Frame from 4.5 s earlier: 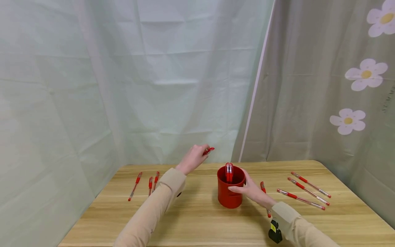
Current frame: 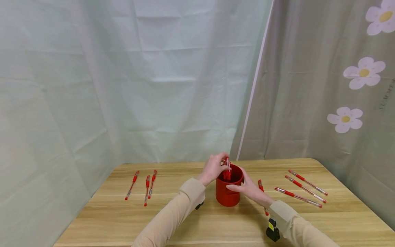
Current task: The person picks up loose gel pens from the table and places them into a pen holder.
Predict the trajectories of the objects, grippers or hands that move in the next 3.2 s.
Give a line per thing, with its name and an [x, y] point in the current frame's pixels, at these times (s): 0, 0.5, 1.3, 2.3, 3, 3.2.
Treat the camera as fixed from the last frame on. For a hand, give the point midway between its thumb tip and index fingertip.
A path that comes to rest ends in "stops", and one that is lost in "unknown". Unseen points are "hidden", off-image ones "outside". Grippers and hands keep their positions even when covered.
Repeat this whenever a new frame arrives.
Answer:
left hand: [224, 164] [223, 167] [219, 158] [185, 155] [165, 161] [160, 164]

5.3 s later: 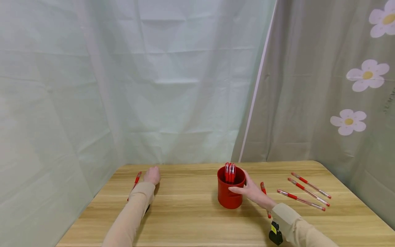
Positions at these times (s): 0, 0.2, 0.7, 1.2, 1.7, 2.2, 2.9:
red gel pen: hidden hidden [162, 173] [168, 165] [166, 163] [166, 171] [173, 164]
left hand: [150, 175] [151, 176] [153, 175] [157, 169] [160, 167] [162, 163] [168, 155]

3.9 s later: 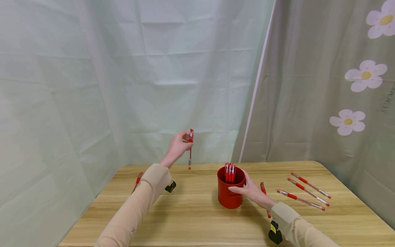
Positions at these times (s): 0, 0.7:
red gel pen: [191, 149] [206, 146]
left hand: [185, 141] [198, 138]

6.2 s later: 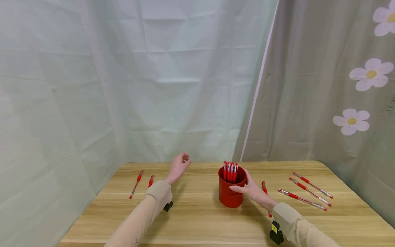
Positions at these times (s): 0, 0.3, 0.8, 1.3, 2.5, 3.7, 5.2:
left hand: [183, 159] [177, 162] [167, 166] [157, 171] [147, 181] [144, 177] [144, 176]

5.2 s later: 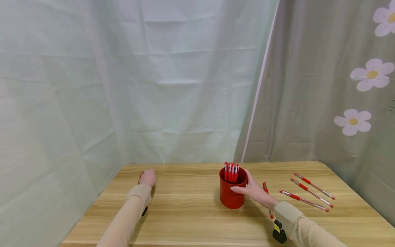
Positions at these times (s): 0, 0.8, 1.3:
left hand: [145, 177] [149, 172] [155, 169]

